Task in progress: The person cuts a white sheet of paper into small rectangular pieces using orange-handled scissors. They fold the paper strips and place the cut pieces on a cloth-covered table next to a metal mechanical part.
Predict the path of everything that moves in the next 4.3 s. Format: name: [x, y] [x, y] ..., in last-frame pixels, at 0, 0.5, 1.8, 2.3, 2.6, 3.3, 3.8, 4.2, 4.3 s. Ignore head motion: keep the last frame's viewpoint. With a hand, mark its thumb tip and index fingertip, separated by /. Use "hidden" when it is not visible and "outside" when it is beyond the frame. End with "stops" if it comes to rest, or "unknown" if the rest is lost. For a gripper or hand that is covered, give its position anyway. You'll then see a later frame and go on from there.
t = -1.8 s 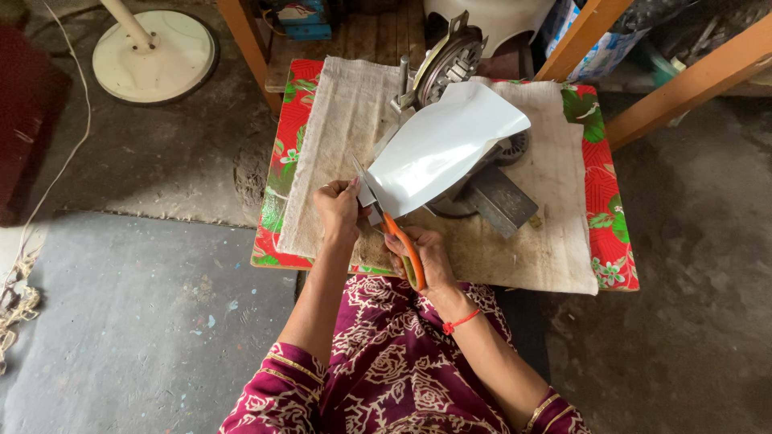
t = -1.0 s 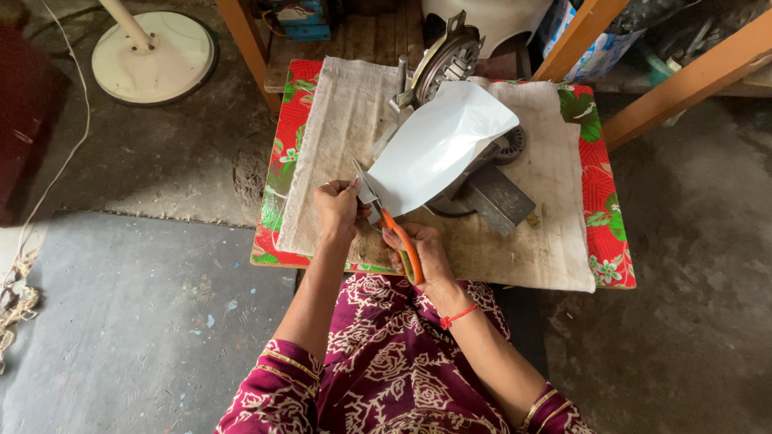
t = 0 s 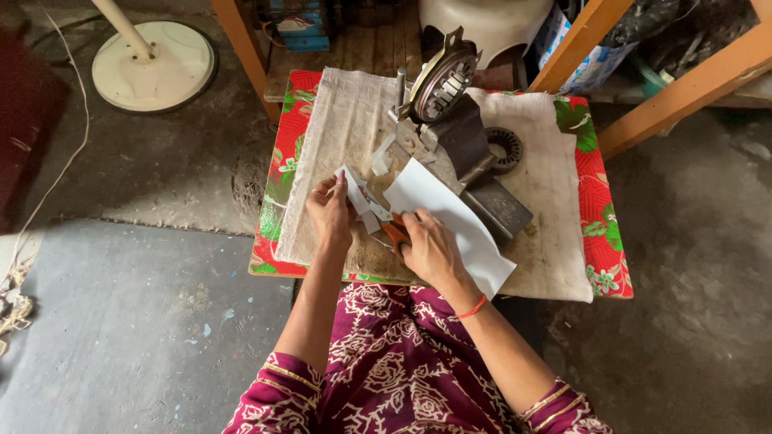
large white paper sheet: [456, 223] [456, 223] [478, 186] [401, 181] [355, 195] [384, 219] [469, 171] [457, 165] [458, 170]
long white paper strip: [353, 190] [342, 175] [384, 179] [314, 212] [279, 229] [303, 245] [379, 194] [371, 184] [369, 185]
left hand: [341, 179]/[345, 181] [341, 170]/[341, 176] [382, 191]/[379, 195] [313, 216]/[312, 218] [282, 235]/[280, 240] [302, 246]/[299, 245] [380, 198]/[376, 198] [372, 190]/[372, 188] [371, 190]/[370, 187]
right hand: [411, 244]/[407, 219] [436, 223]/[448, 209] [502, 150]/[505, 145] [417, 248]/[416, 255] [390, 237]/[381, 238] [380, 242]/[387, 231] [402, 208]/[410, 196] [386, 211]/[395, 191] [385, 212]/[392, 193]

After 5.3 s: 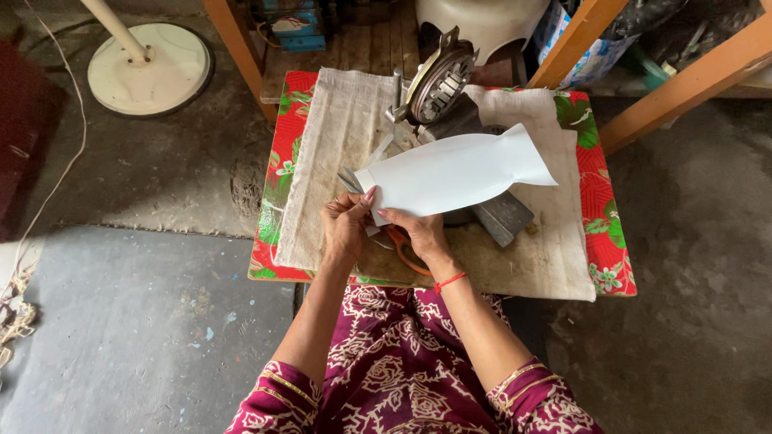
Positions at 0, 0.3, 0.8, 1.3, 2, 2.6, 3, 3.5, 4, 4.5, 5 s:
orange-handled scissors: [394, 236] [394, 236] [394, 236] [394, 236] [394, 236] [395, 234] [414, 247] [445, 287] [409, 233] stops
large white paper sheet: [456, 172] [456, 170] [459, 171] [458, 169] [451, 167] [434, 158] [427, 144] [422, 125] [449, 127] [450, 127] [455, 121]
long white paper strip: [367, 188] [367, 185] [371, 186] [368, 186] [364, 187] [349, 180] [337, 174] [334, 175] [350, 163] stops
left hand: [368, 193]/[368, 200] [368, 191]/[369, 201] [372, 193]/[371, 201] [371, 191]/[371, 202] [368, 194]/[368, 202] [354, 185]/[355, 191] [338, 178]/[339, 184] [338, 176]/[339, 180] [355, 170]/[357, 179] stops
right hand: [384, 213]/[394, 192] [383, 215]/[389, 195] [386, 214]/[392, 194] [384, 213]/[391, 194] [381, 213]/[387, 193] [422, 246]/[409, 220] [432, 269]/[426, 246] [458, 325]/[443, 283] [434, 263]/[404, 242] [430, 254]/[398, 238] [428, 255]/[404, 244]

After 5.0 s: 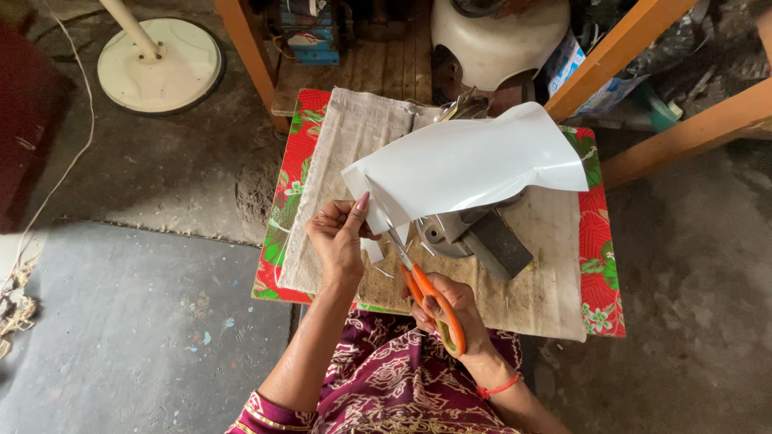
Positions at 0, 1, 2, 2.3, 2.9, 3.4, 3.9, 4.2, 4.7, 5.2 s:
orange-handled scissors: [414, 271] [409, 279] [412, 289] [410, 290] [407, 289] [406, 285] [409, 281] [403, 277] [403, 270] [396, 266]
large white paper sheet: [467, 163] [469, 171] [458, 188] [461, 190] [452, 194] [454, 199] [464, 202] stops
long white paper strip: [361, 190] [365, 201] [373, 210] [374, 214] [370, 213] [375, 224] [382, 229] [378, 225] [380, 231] [375, 233]
left hand: [362, 198]/[364, 209] [364, 209]/[367, 217] [365, 203]/[366, 213] [366, 208]/[366, 220] [364, 208]/[362, 221] [368, 213]/[367, 227] [370, 203]/[372, 216] stops
right hand: [431, 298]/[407, 281] [420, 309]/[406, 291] [422, 321]/[407, 299] [420, 322]/[400, 297] [416, 326]/[402, 304] [415, 317]/[401, 301] [415, 312]/[402, 298] [414, 311]/[401, 299] [410, 299]/[397, 283] [403, 292]/[393, 279]

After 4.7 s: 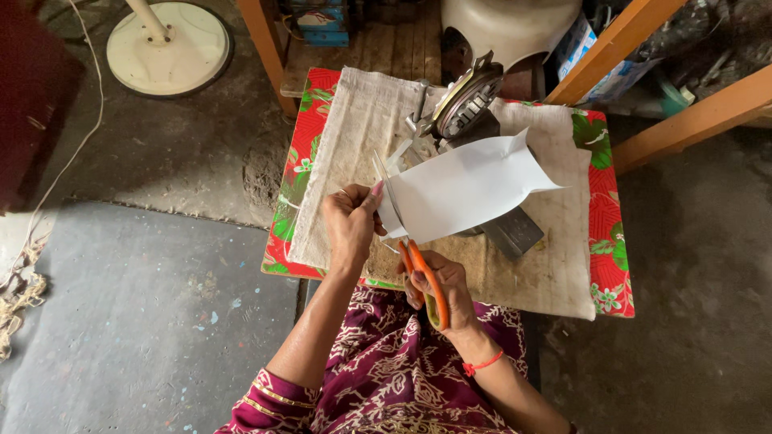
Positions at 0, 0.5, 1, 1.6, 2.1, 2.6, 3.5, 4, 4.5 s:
orange-handled scissors: [410, 247] [403, 244] [399, 234] [408, 227] [390, 232] stops
large white paper sheet: [466, 187] [465, 184] [519, 229] [519, 229] [519, 229] [519, 229] [519, 229] [528, 324] [558, 309]
long white paper strip: [387, 211] [382, 212] [381, 211] [374, 217] [375, 208] [378, 203] [368, 203] stops
left hand: [377, 184]/[381, 200] [374, 185]/[378, 199] [374, 186]/[376, 200] [364, 188]/[366, 200] [372, 193]/[364, 207] [372, 193]/[365, 205] [371, 192]/[357, 185] [545, 310]/[511, 311] [518, 296]/[519, 297]
right hand: [417, 275]/[404, 261] [410, 269]/[400, 257] [401, 253]/[395, 247] [417, 248]/[425, 245] [428, 225]/[422, 224] [574, 170]/[574, 177] [565, 186]/[556, 206] [552, 186]/[553, 207] [593, 267]/[651, 260]

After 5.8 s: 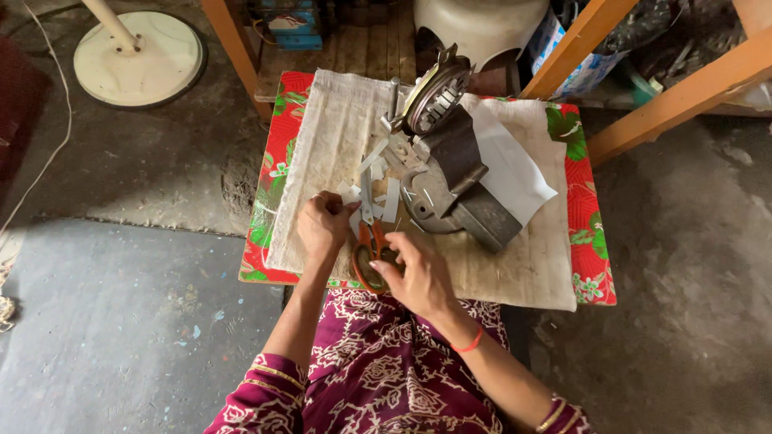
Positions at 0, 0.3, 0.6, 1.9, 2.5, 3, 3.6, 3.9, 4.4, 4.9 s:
long white paper strip: [351, 211] [327, 204] [320, 182] [370, 207] [380, 197] [389, 206] stops
left hand: [356, 205]/[339, 204] [317, 190]/[311, 201] [309, 182]/[297, 167] [346, 200]/[361, 201] [350, 199]/[360, 194] [374, 217]/[367, 200] [367, 214]/[362, 211] [368, 214]/[366, 203] stops
right hand: [376, 258]/[388, 237] [370, 252]/[391, 231] [384, 219]/[400, 206] [405, 216]/[395, 195] [410, 207]/[422, 184] [385, 206]/[382, 206] stops

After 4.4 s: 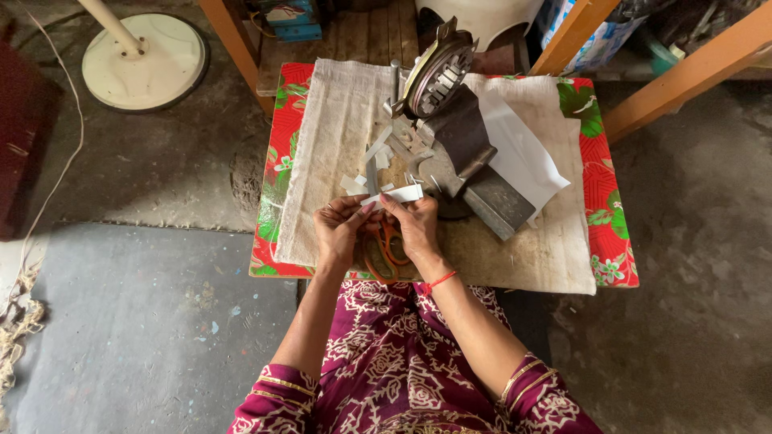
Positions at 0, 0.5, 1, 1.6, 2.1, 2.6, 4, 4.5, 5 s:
orange-handled scissors: [378, 224] [378, 224] [378, 224] [378, 224] [370, 222] [402, 206] [443, 235] stops
long white paper strip: [392, 195] [391, 196] [393, 197] [393, 195] [347, 162] [344, 161] [365, 176] [385, 181] [391, 180]
left hand: [369, 205]/[367, 198] [370, 209]/[367, 196] [358, 198]/[367, 201] [367, 202]/[371, 203] [324, 174]/[324, 179] [323, 175]/[323, 180] [340, 186]/[340, 191] [360, 199]/[361, 202] [362, 200]/[363, 201]
right hand: [382, 199]/[384, 197] [383, 200]/[383, 199] [383, 200]/[383, 196] [384, 200]/[384, 197] [359, 254]/[384, 211] [407, 244]/[413, 200] [382, 195]/[380, 197] [385, 189]/[389, 183] [377, 190]/[379, 187]

